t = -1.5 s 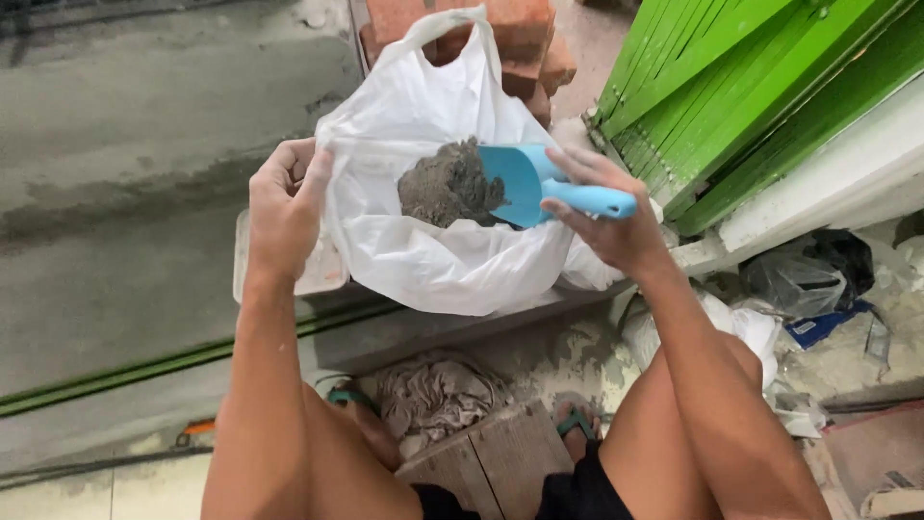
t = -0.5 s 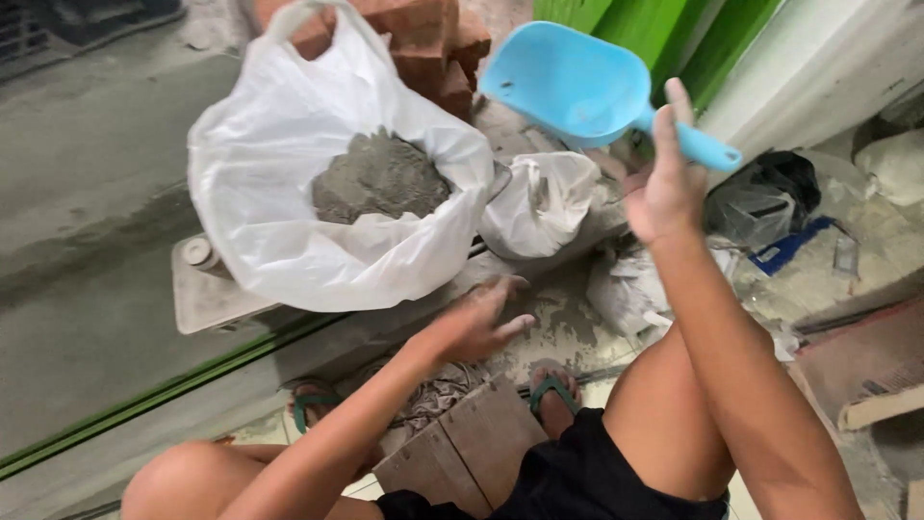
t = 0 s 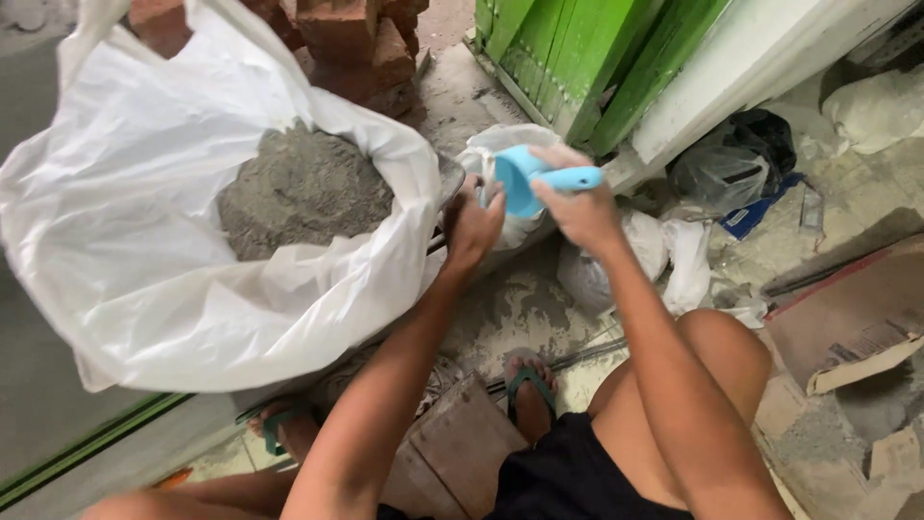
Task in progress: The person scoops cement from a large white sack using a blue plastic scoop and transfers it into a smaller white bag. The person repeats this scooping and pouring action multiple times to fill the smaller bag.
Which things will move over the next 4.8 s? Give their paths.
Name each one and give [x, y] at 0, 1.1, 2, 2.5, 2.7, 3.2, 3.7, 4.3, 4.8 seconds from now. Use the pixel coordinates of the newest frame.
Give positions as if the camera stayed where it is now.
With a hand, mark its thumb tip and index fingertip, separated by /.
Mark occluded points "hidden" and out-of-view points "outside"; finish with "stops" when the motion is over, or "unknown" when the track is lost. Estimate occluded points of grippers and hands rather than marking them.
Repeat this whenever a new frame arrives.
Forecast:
blue plastic scoop: [531, 181] [520, 168] [531, 175] [589, 164] [612, 153] [577, 84] [410, 139] [368, 156] [332, 197]
large white plastic bag: [231, 209] [231, 209] [231, 209] [231, 209] [231, 209] [231, 209] [231, 249] [221, 243] [262, 258]
small white cement bag: [508, 188] [506, 157] [509, 174] [497, 196] stops
left hand: [505, 185]/[490, 184] [486, 184]/[492, 147] [498, 191]/[492, 187] [506, 261]/[485, 196] [496, 346]/[485, 264] [350, 323]/[369, 306] [368, 375]/[417, 390] [360, 350]/[352, 433] [398, 383]/[403, 341]
right hand: [526, 188]/[528, 152] [529, 161]/[524, 149] [571, 161]/[555, 159] [637, 154]/[616, 153] [665, 145]/[644, 152] [664, 67]/[624, 81] [468, 113]/[447, 110] [413, 134]/[396, 115] [360, 193]/[360, 156]

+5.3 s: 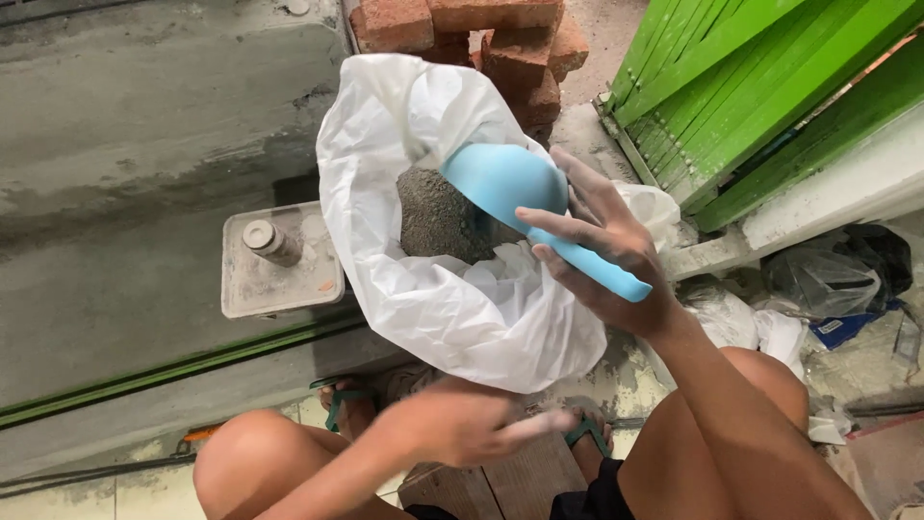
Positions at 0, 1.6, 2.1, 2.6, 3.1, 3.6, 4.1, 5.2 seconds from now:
blue plastic scoop: [527, 198] [598, 169] [701, 222] [649, 222] [654, 210] [667, 213] [652, 228] [644, 236]
small white cement bag: [642, 224] [642, 224] [642, 224] [633, 231] [640, 217] [638, 222] [633, 227] [607, 244]
right hand: [543, 243]/[522, 218] [659, 188]/[652, 149] [724, 220]/[735, 206] [647, 230]/[648, 210] [661, 216]/[658, 197] [655, 227]/[651, 211] [660, 235]/[657, 220] [689, 240]/[672, 234]

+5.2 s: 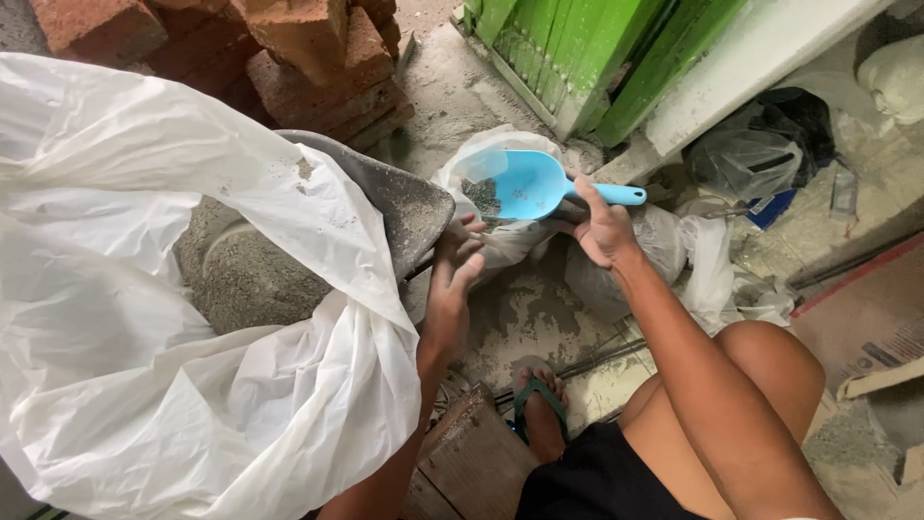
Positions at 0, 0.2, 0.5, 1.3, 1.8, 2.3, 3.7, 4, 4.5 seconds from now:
blue plastic scoop: [534, 185] [557, 180] [604, 164] [424, 173] [269, 285] [199, 317] [539, 201] [498, 204] [539, 161]
large white plastic bag: [209, 289] [209, 289] [209, 289] [209, 289] [165, 363] [186, 350] [182, 298] stops
left hand: [479, 254]/[471, 216] [474, 254]/[463, 212] [514, 286]/[471, 234] [366, 457]/[435, 417] outside/[421, 476] [362, 516]/[416, 472] [493, 259]/[450, 239] [467, 217]/[477, 212] [492, 265]/[481, 223]
right hand: [581, 180]/[566, 171] [612, 178]/[592, 169] [669, 165]/[642, 156] [528, 156]/[488, 130] [304, 312]/[288, 260] [278, 386]/[253, 337] [567, 195]/[569, 168] [507, 202]/[513, 180] [529, 180]/[520, 154]

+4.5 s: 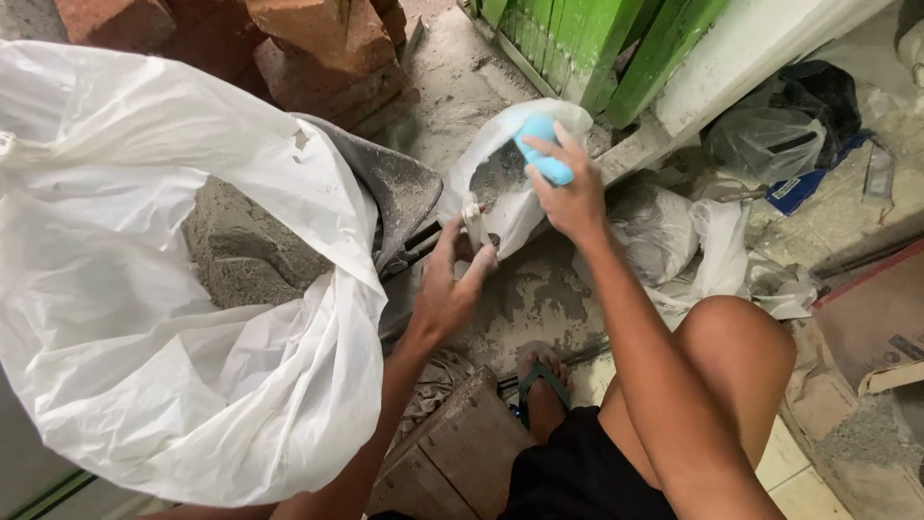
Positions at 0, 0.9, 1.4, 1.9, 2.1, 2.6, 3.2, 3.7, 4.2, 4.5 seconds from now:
blue plastic scoop: [541, 147] [498, 192] [520, 187] [562, 164] [579, 160] [596, 146] [349, 171] [238, 227] [134, 266] [116, 290]
large white plastic bag: [188, 274] [188, 274] [188, 274] [188, 274] [188, 274] [188, 274] [179, 284] [121, 303] [37, 342] [37, 342]
small white cement bag: [508, 181] [497, 183] [506, 182] [501, 195] [492, 213] stops
left hand: [489, 251]/[479, 210] [488, 241]/[488, 206] [491, 248]/[486, 212] [461, 248]/[455, 224] [461, 238]/[454, 215] [479, 489]/[506, 436] [332, 396]/[343, 354] [313, 404]/[309, 351] [242, 418]/[129, 353] [19, 322]/outside
right hand: [531, 167]/[522, 140] [507, 195]/[505, 183] [555, 178]/[550, 166] [617, 159]/[605, 147] [642, 155]/[628, 140] [686, 144]/[658, 127] [420, 141]/[399, 127] [281, 247]/[284, 186] [220, 317]/[176, 265] [203, 346]/[157, 305]

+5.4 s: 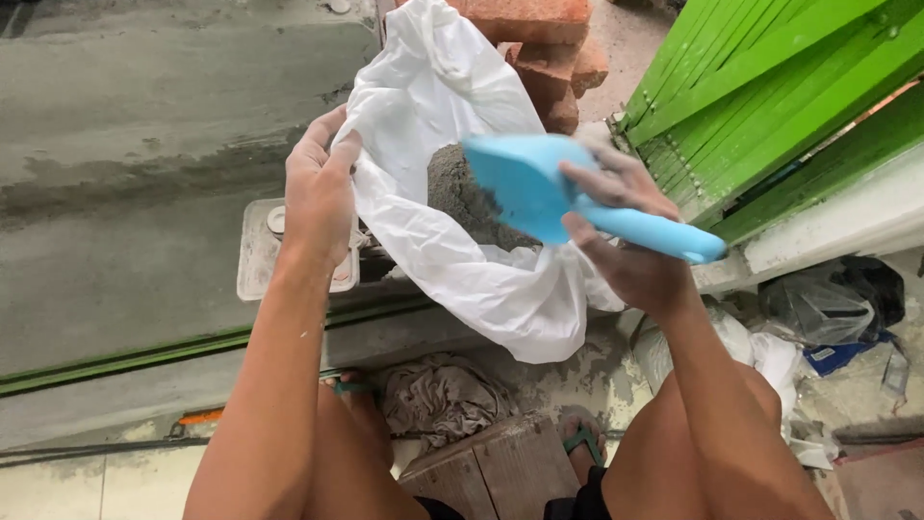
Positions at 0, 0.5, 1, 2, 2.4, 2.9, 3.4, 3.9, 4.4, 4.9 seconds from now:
blue plastic scoop: [560, 192] [614, 168] [768, 243] [681, 239] [649, 257] [630, 258] [648, 253] [717, 245] [723, 169] [596, 179]
small white cement bag: [628, 266] [628, 266] [628, 266] [663, 239] [670, 234] [663, 230] [653, 237] [643, 253] [618, 268] [618, 268]
left hand: [356, 139]/[365, 111] [388, 113]/[342, 89] [700, 406]/[671, 332] [633, 288]/[639, 256] [629, 282]/[636, 243] [630, 281]/[632, 239] [617, 268]/[611, 270] [613, 274]/[592, 262] [613, 476]/[614, 448] [512, 349]/[547, 310]
right hand: [560, 216]/[563, 168] [666, 201]/[675, 148] [821, 260]/[812, 247] [667, 249]/[664, 225] [654, 262]/[650, 246] [636, 249]/[636, 246] [688, 248]/[675, 242] [781, 254]/[756, 244] [819, 177]/[776, 164] [656, 182]/[636, 156]

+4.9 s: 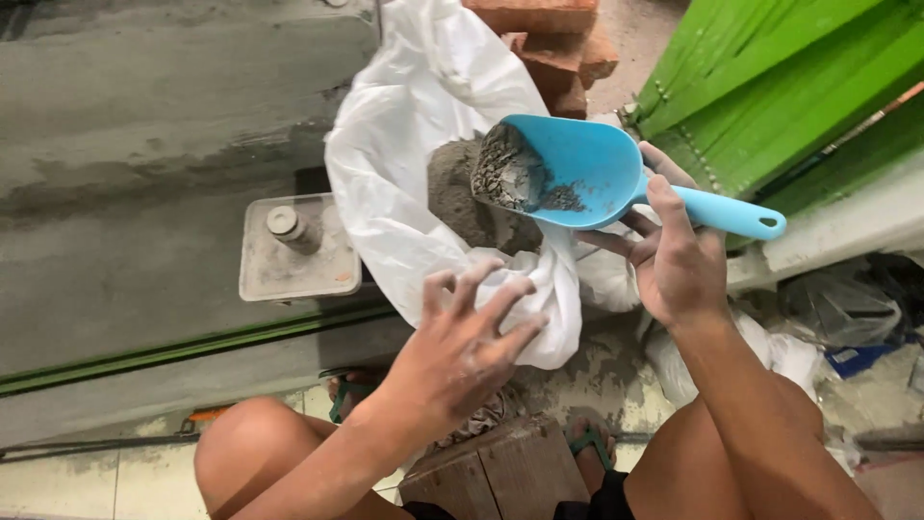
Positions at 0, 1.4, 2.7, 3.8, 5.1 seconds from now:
blue plastic scoop: [595, 176] [600, 155] [680, 246] [640, 268] [709, 163]
small white cement bag: [606, 274] [606, 274] [682, 241] [681, 233] [654, 267]
left hand: [507, 354]/[542, 315] [345, 208]/[390, 219] [619, 292]/[617, 259] [646, 300]/[630, 261] [591, 392]/[567, 340]
right hand: [658, 179]/[639, 152] [683, 193]/[680, 145] [673, 253]/[674, 232] [652, 253]/[652, 268] [840, 172]/[772, 152]

